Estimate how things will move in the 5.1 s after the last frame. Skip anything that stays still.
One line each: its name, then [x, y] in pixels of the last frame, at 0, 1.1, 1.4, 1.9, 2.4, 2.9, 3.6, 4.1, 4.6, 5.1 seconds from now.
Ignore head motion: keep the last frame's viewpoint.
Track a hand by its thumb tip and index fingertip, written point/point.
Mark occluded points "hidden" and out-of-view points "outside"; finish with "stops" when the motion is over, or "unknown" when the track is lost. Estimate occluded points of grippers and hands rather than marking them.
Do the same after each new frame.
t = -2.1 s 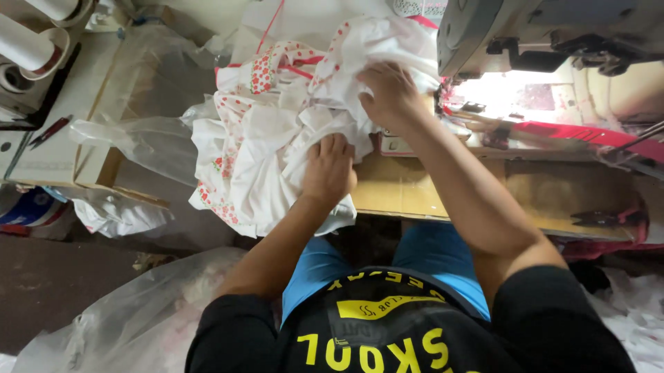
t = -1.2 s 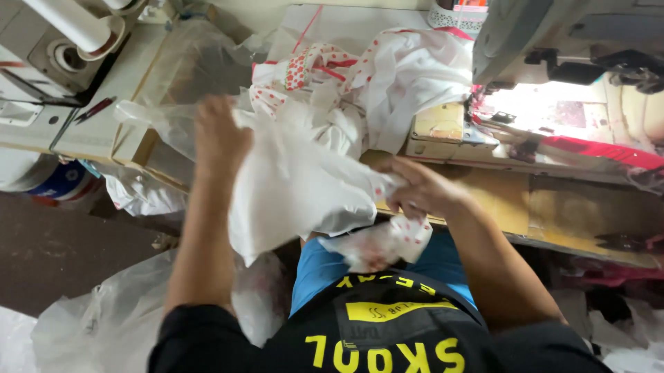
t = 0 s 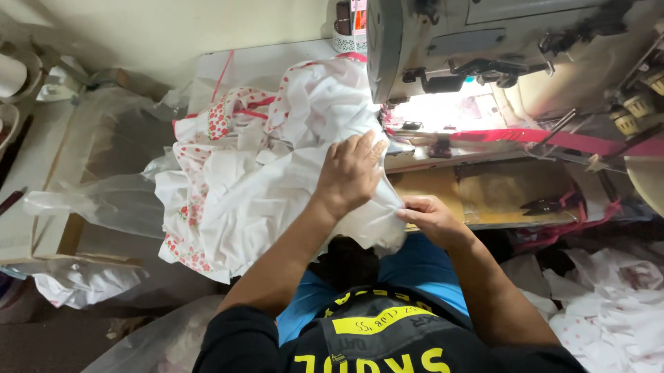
white floral garment with pink trim: [306, 197] [362, 146] [357, 143] [355, 143] [351, 152] [344, 114] [319, 95] [332, 147] [327, 182] [288, 175]
left hand: [380, 167]/[384, 142] [347, 127]/[339, 102] [356, 220]/[363, 221] [361, 231]/[370, 217] [356, 148]/[349, 134] [378, 145]/[373, 129] [328, 92]/[332, 81] [386, 166]/[386, 140] [354, 223]/[362, 220] [323, 204]/[319, 188]
right hand: [394, 212]/[391, 214] [391, 165]/[391, 172] [405, 204]/[404, 193] [393, 171]/[391, 176] [399, 182]/[395, 190] [396, 176]/[396, 157] [387, 160]/[387, 139] [363, 208]/[359, 187] [359, 208]/[356, 193] [343, 213]/[346, 198]

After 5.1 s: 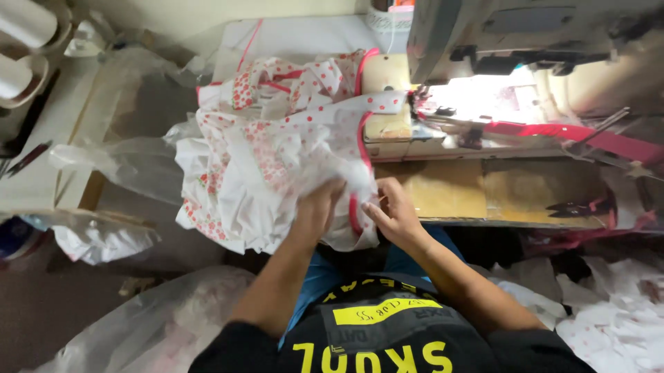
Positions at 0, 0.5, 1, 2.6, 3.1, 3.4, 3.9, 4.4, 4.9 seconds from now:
white floral garment with pink trim: [311, 161] [328, 150] [356, 138] [368, 136] [361, 111] [364, 99] [349, 66] [354, 71] [354, 71]
white floral garment with pink trim: hidden hidden hidden hidden hidden hidden [264, 175] [258, 164] [212, 163]
left hand: [342, 193]/[340, 177] [393, 143]/[398, 119] [401, 137]/[404, 121] [378, 219]/[378, 212] [372, 133]/[379, 130] [359, 86]/[370, 70] [302, 197]/[295, 180] [212, 152]/[211, 136] [86, 117]/[90, 87]
right hand: [366, 204]/[370, 190] [419, 190]/[415, 192] [454, 174]/[454, 176] [427, 193]/[438, 180] [429, 158]/[422, 140] [400, 140]/[404, 133] [326, 105]/[317, 84] [289, 161]/[288, 110] [330, 193]/[328, 157]

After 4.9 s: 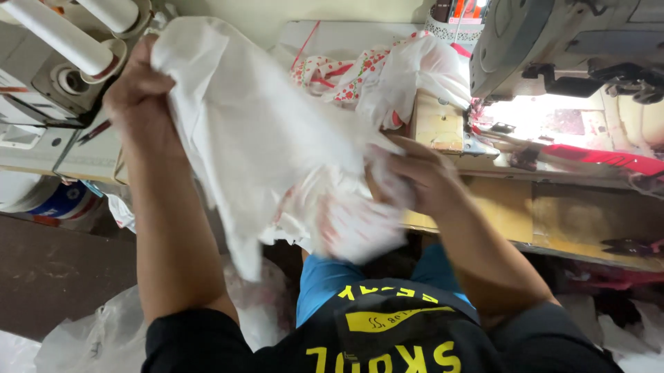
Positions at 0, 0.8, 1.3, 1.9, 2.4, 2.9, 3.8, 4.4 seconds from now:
white floral garment with pink trim: [275, 145] [352, 180] [377, 175] [396, 173] [435, 123] [439, 123] [433, 127] [435, 101]
left hand: [176, 88]/[182, 61] [355, 112]/[358, 111] [438, 158]/[453, 134] [471, 144]/[471, 123] [419, 115]/[414, 99] [414, 215]/[427, 216] [409, 182]/[419, 160] [460, 139]/[463, 116]
right hand: [379, 189]/[382, 153] [408, 202]/[405, 200] [442, 223]/[437, 218] [478, 208]/[475, 213] [470, 191]/[466, 200] [460, 196]/[464, 187] [469, 181]/[462, 187] [467, 177]/[470, 162]

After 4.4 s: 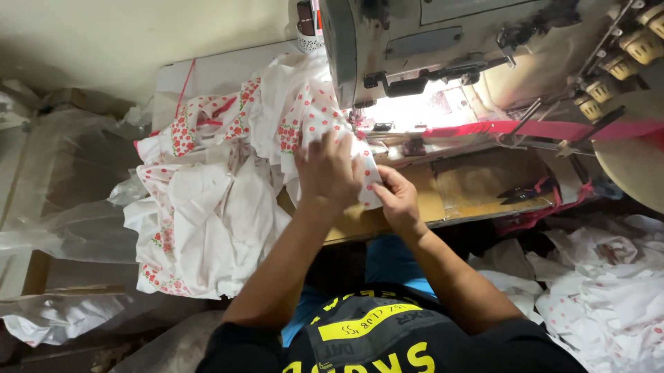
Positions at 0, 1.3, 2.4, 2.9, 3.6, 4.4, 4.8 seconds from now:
white floral garment with pink trim: [316, 124] [355, 187] [290, 174] [303, 173] [316, 164] [308, 154] [305, 146]
left hand: [350, 153]/[346, 132] [324, 220]/[318, 212] [339, 165]/[348, 148] [356, 169]/[362, 162] [352, 186]/[349, 164] [337, 232]/[346, 224] [329, 227]/[336, 221]
right hand: [371, 184]/[369, 170] [423, 215]/[422, 210] [351, 203]/[349, 203] [406, 204]/[405, 210] [391, 210]/[386, 211] [368, 199]/[371, 195] [384, 199]/[390, 187]

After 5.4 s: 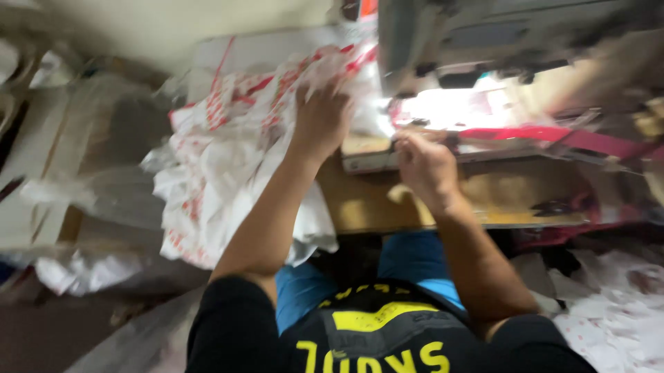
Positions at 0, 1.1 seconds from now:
white floral fabric piece: [228, 192] [244, 196]
left hand: [349, 106]/[345, 104] [194, 152]/[200, 149]
right hand: [399, 142]/[397, 138] [299, 175]/[290, 152]

